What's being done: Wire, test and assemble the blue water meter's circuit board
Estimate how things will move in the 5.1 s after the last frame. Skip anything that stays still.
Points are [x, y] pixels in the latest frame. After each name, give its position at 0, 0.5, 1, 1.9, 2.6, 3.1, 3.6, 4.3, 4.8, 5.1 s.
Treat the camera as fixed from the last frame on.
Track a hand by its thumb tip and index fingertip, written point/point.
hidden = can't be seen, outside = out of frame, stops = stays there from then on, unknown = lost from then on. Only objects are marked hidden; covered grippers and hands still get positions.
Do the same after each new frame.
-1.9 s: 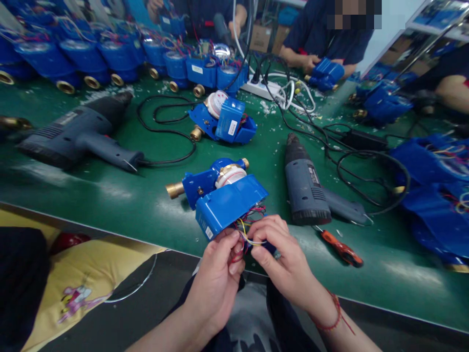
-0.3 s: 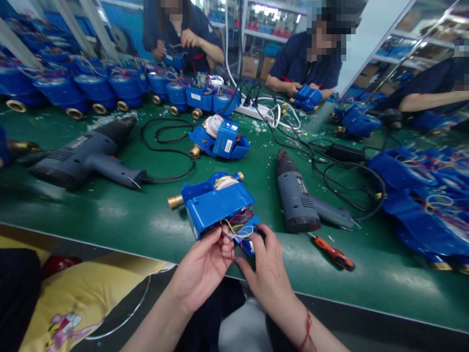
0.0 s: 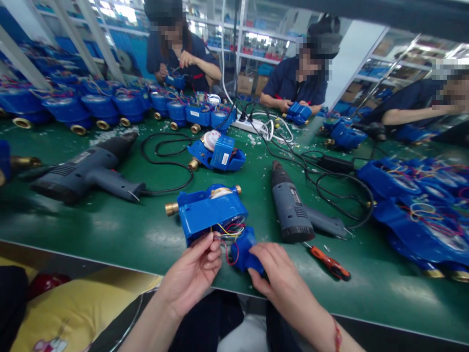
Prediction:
blue water meter with brass fittings and wires: [209, 212] [212, 214] [212, 214] [219, 218] [218, 224] [218, 221] stops
circuit board in small blue housing: [246, 251] [256, 266] [255, 263] hidden hidden [210, 292] hidden hidden [211, 293] [211, 292]
left hand: [214, 238]/[216, 239] [222, 257]/[225, 259] [225, 265]/[232, 248] [231, 259]/[235, 257] [218, 273]/[220, 285] [210, 278]/[211, 287] [217, 275]/[217, 283] [216, 274]/[218, 281] [214, 271]/[216, 282] [214, 271]/[215, 283]
right hand: [254, 265]/[247, 254] [276, 248]/[269, 258] [273, 253]/[269, 254] [229, 266]/[227, 275] [236, 257]/[233, 268] [235, 245]/[235, 257] [219, 267]/[210, 259] [216, 258]/[218, 254] [213, 260]/[216, 270] [216, 259]/[218, 268]

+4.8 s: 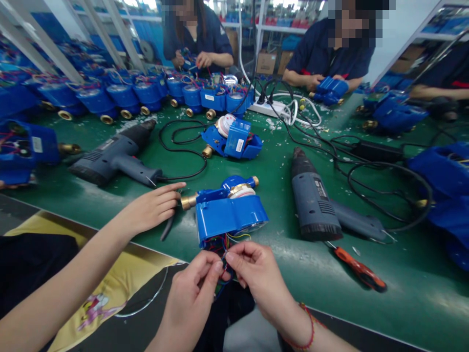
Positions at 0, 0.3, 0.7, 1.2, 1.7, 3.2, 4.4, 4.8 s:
circuit board in small blue housing: [220, 283] [220, 282] [220, 284] [222, 282] [221, 281] [223, 290] [229, 293] [229, 291]
left hand: [224, 261]/[226, 271] [223, 261]/[225, 273] [231, 251]/[231, 250] [234, 252]/[228, 257] [230, 244]/[229, 253] [232, 250]/[224, 259] [238, 251]/[229, 265] [240, 252]/[229, 263]
right hand: [223, 251]/[225, 260] [225, 250]/[228, 258] [224, 260]/[229, 268] [230, 256]/[234, 268] [230, 263]/[232, 276] unknown

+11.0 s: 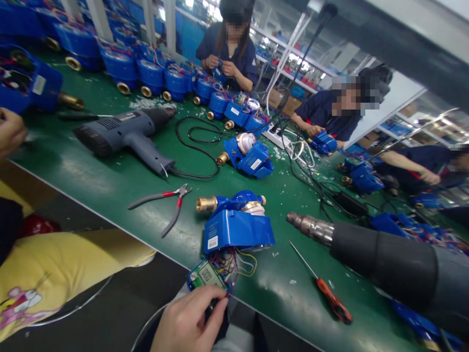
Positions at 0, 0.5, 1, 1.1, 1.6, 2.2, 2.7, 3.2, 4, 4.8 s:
circuit board in small blue housing: [207, 281] [224, 294] [228, 297] hidden hidden hidden hidden hidden hidden [236, 294]
left hand: [222, 298]/[226, 298] [230, 268]/[230, 269] [244, 256]/[238, 263] [244, 257]/[236, 264] [235, 258]/[228, 269] [233, 258]/[226, 275] [233, 264]/[229, 272] [247, 254]/[238, 260] [247, 253]/[238, 261] [247, 255]/[238, 266]

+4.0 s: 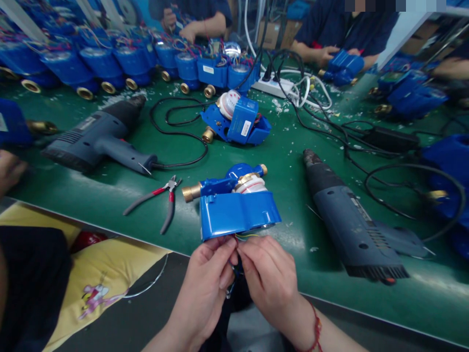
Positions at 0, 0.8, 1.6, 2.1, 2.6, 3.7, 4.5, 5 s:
left hand: [242, 238]/[236, 246] [242, 240]/[237, 251] [236, 246]/[234, 259] [238, 252]/[232, 263] [238, 256]/[231, 261] [242, 239]/[239, 251] [241, 240]/[238, 251] [242, 246]/[238, 251]
right hand: [245, 254]/[233, 254] [255, 258]/[245, 255] [237, 254]/[240, 266] [240, 251]/[243, 263] [249, 256]/[242, 259] [245, 258]/[235, 262] [282, 255]/[276, 255] [247, 262]/[249, 277]

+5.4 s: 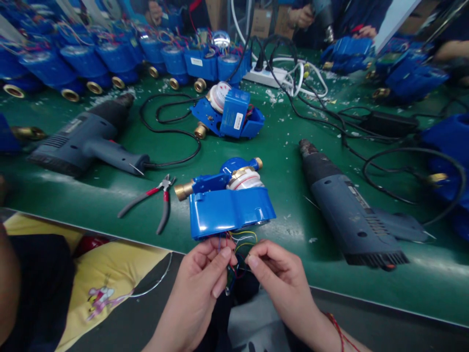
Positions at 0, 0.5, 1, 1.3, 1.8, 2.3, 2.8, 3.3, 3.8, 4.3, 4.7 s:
left hand: [238, 243]/[234, 247] [239, 256]/[236, 250] [230, 253]/[231, 241] [236, 240]/[232, 247] [234, 241]/[231, 249] [237, 241]/[230, 248] [232, 238]/[225, 245] [238, 248]/[231, 247] [238, 261]/[230, 257] stops
right hand: [248, 257]/[248, 272] [244, 259]/[236, 262] [231, 249]/[230, 260] [237, 251]/[235, 267] [239, 250]/[237, 265] [239, 249]/[239, 265] [245, 246]/[242, 258] [236, 249]/[235, 256] [246, 245]/[243, 250] [236, 257]/[233, 264] [241, 251]/[236, 256]

